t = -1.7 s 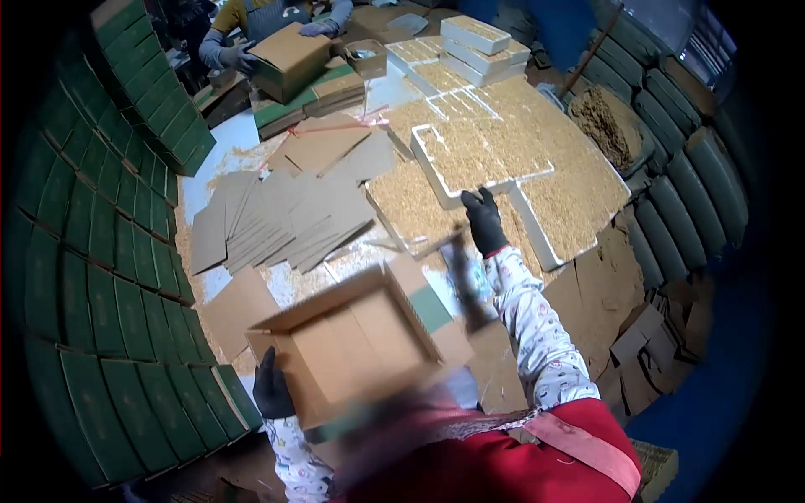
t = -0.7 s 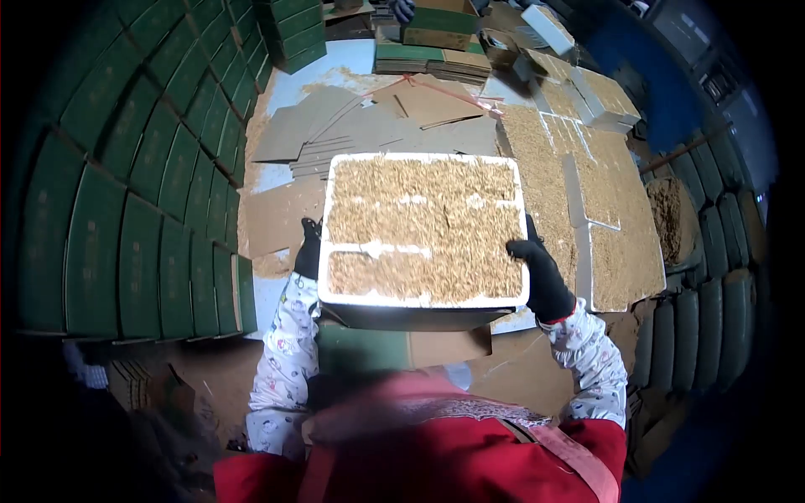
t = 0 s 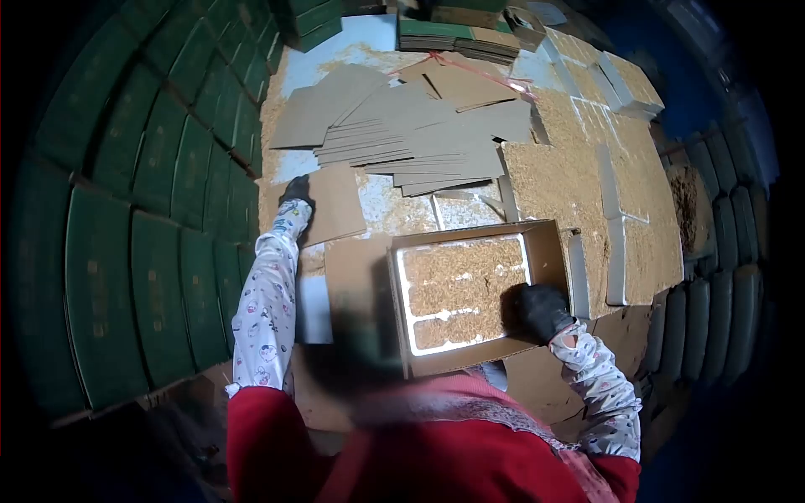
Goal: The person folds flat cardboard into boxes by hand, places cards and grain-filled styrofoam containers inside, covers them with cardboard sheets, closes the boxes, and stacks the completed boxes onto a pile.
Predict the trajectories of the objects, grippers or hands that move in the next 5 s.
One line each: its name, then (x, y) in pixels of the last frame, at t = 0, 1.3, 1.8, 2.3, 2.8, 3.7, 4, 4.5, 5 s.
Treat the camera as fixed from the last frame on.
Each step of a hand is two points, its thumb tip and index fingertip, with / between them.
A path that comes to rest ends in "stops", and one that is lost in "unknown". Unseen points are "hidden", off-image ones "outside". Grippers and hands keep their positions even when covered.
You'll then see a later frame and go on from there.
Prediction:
green and brown cardboard box: (475, 299) (520, 294) (520, 294) (520, 294) (520, 294) (457, 292) (404, 228) hidden hidden
grain-filled styrofoam container: (463, 294) (590, 297) (590, 297) (590, 297) hidden hidden hidden hidden hidden
cardboard cover sheet: (321, 205) (302, 143) (478, 270) (482, 292) (478, 285) (450, 294) (450, 294) hidden hidden
small printed card: hidden hidden (550, 259) (553, 257) (578, 233) (467, 296) (467, 296) hidden hidden
left hand: (313, 202)/(305, 178) (266, 168)/(262, 154) (466, 340)/(471, 336) (462, 355)/(473, 336) (474, 344)/(498, 309) (390, 337)/(383, 312) (117, 482)/(104, 457) unknown
right hand: (522, 303)/(523, 297) (546, 272)/(560, 267) (544, 280)/(547, 275) (547, 274)/(558, 267) (577, 243)/(577, 238) (518, 284)/(512, 269) (543, 282)/(480, 262) unknown

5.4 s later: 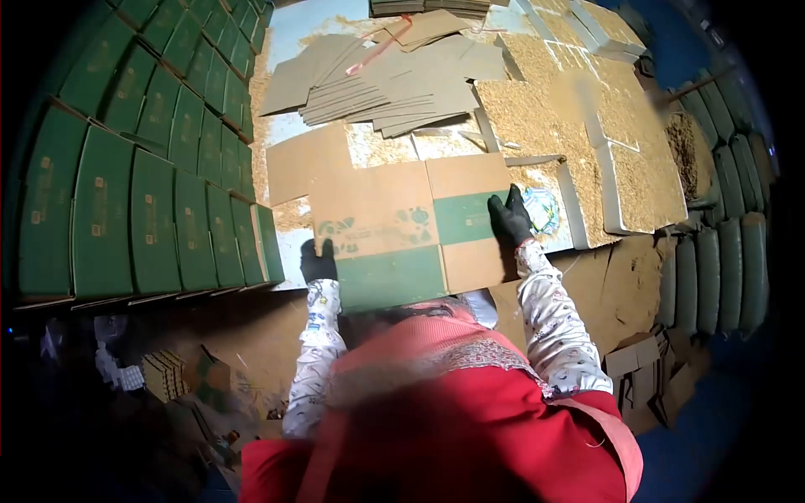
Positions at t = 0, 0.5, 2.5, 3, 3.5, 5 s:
green and brown cardboard box: (409, 233) (336, 251) (404, 182) (402, 187) (429, 177) (455, 192)
grain-filled styrofoam container: (522, 119) hidden (516, 117) (519, 106) (512, 58) (447, 198)
left hand: (329, 243)/(316, 242) (439, 238)/(441, 200) (318, 198)/(331, 178) (319, 198)/(332, 179) (351, 166)/(354, 146) (291, 143)/(283, 131)
right hand: (496, 201)/(510, 190) (445, 248)/(410, 200) (504, 152)/(505, 154) (514, 133)/(546, 145) (567, 146)/(573, 115) (538, 216)/(546, 211)

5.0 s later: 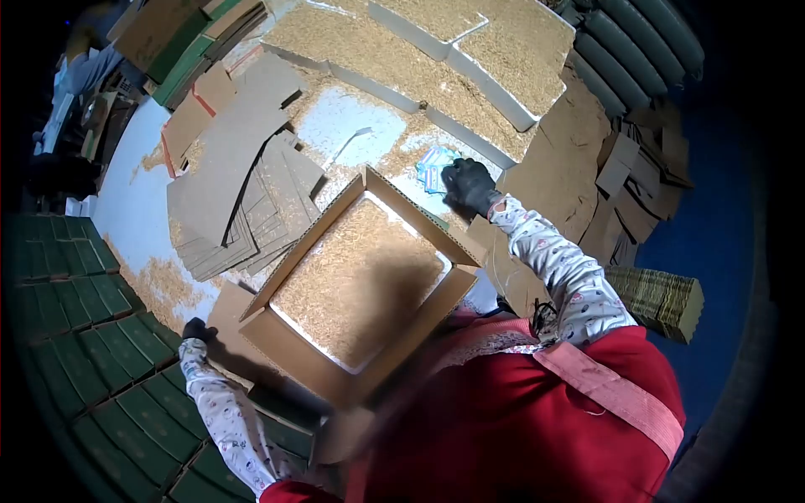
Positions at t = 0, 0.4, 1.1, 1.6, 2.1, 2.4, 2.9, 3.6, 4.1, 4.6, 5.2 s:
green and brown cardboard box: (358, 287) (358, 287) (358, 287) (357, 298) (349, 291) (265, 395) hidden hidden hidden hidden hidden
cardboard cover sheet: (241, 333) (174, 264) (365, 281) (351, 304) (351, 304) (351, 304) hidden hidden hidden hidden hidden
small printed card: hidden (435, 171) (433, 177) (374, 281) (361, 287) (361, 287) hidden hidden hidden hidden hidden
green and brown cardboard box: outside outside outside outside outside outside outside outside (343, 316) (325, 461) (320, 396)
left hand: (212, 329)/(197, 324) (199, 367)/(190, 371) (368, 354)/(357, 313) (342, 390)/(327, 338) (350, 346)/(308, 336) outside/(286, 490) unknown
right hand: (449, 191)/(452, 178) (445, 193)/(444, 175) (443, 190)/(445, 185) (437, 271)/(410, 267) (384, 238)/(384, 203) (330, 292)/(305, 301) unknown

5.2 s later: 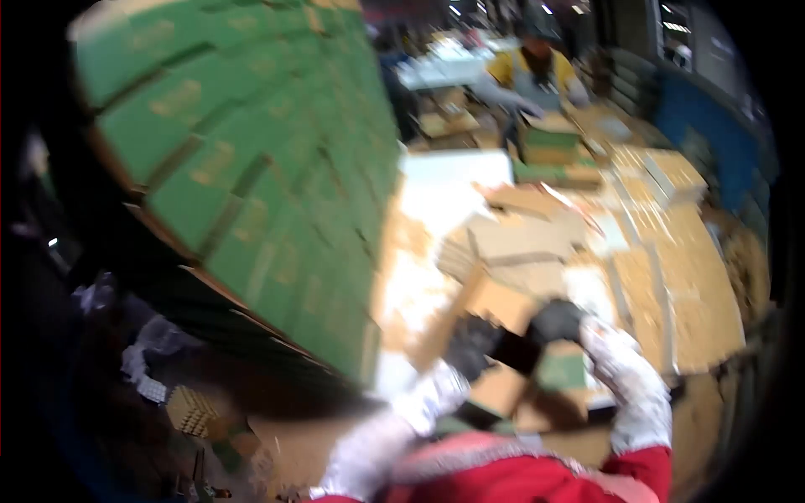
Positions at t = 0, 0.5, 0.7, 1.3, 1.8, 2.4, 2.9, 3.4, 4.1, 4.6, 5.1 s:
green and brown cardboard box: (484, 340) (490, 334) (497, 342) (539, 330) (540, 327) (530, 376) (539, 349) (548, 340) (548, 340) (552, 337) (512, 325)
grain-filled styrofoam container: (702, 327) (702, 327) (702, 327) (699, 327) (689, 327) (548, 323) (531, 351) (532, 354) hidden hidden hidden
cardboard cover sheet: (518, 239) (518, 239) (518, 239) (518, 239) (518, 239) (518, 239) (514, 241) (499, 242) (559, 330) (559, 337) (559, 337)
small printed card: hidden hidden hidden hidden hidden hidden hidden hidden (610, 350) (529, 346) (529, 346)
left hand: (496, 366)/(497, 324) (455, 340)/(453, 307) (430, 387)/(438, 383) (462, 313)/(469, 307) (465, 312)/(474, 305) (481, 293)/(491, 286) (475, 250)/(470, 247) (448, 246)/(456, 238) (514, 356)/(510, 320) (492, 365)/(517, 336) (465, 343)/(465, 336)
right hand: (531, 342)/(536, 339) (540, 348)/(542, 342) (512, 349)/(511, 335) (686, 357)/(684, 359) (680, 365)/(685, 357) (602, 341)/(602, 306) (580, 365)/(592, 341) (612, 355)/(618, 351) (621, 325)/(626, 324) (600, 355)/(598, 322) (559, 331)/(546, 323)

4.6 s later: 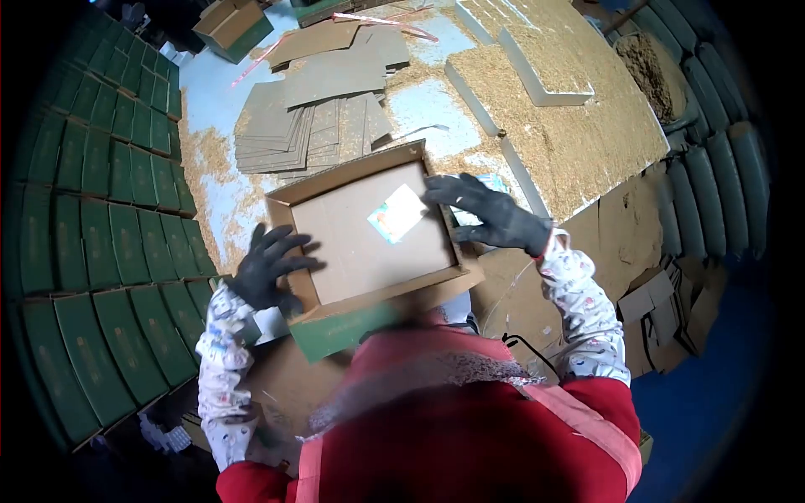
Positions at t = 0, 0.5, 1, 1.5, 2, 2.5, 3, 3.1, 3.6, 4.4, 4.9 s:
green and brown cardboard box: (367, 236) (325, 220) hidden hidden hidden hidden hidden hidden hidden hidden hidden
green and brown cardboard box: (371, 317) (371, 317) (371, 317) (371, 317) (371, 317) (358, 269) (333, 274) (327, 284) (320, 275) (346, 242) (346, 232)
left hand: (304, 311)/(316, 258) (282, 272)/(286, 253) unknown
right hand: (453, 242)/(430, 196) (379, 218)/(364, 203) unknown

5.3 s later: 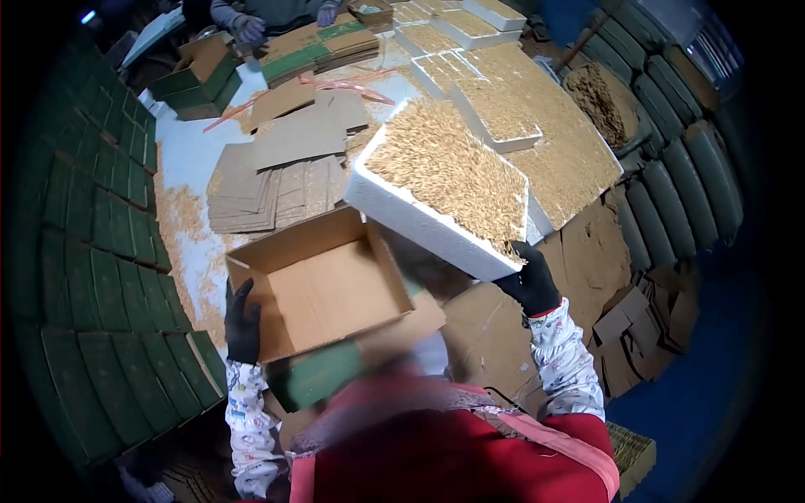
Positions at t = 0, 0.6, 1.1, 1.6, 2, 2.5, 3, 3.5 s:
green and brown cardboard box: (317, 287) (339, 283) (339, 283) (339, 283) (339, 283) (339, 283) (339, 283) (324, 291)
grain-filled styrofoam container: (440, 186) (340, 275) (339, 286) (344, 284) (344, 284) (344, 284) hidden hidden
cardboard cover sheet: (299, 138) (299, 138) (295, 141) (297, 162) (303, 169) (301, 137) (327, 282) (335, 289)
spare cardboard sheet: hidden hidden hidden hidden hidden (312, 172) (328, 181) (328, 181)
small printed card: hidden hidden hidden hidden (444, 237) (419, 166) (363, 278) hidden
left hand: (255, 304)/(250, 284) (246, 279)/(247, 256) (261, 160)/(257, 163) (241, 183)/(233, 164) (279, 209)/(276, 192) (254, 167)/(252, 166) (297, 346)/(314, 331) (305, 339)/(279, 307)
right hand: (496, 279)/(503, 250) (392, 307)/(385, 250) (373, 292)/(374, 276) (433, 243)/(449, 235) (441, 241)/(444, 240) (427, 172)/(432, 168) (391, 295)/(382, 291) (376, 255)/(386, 246)

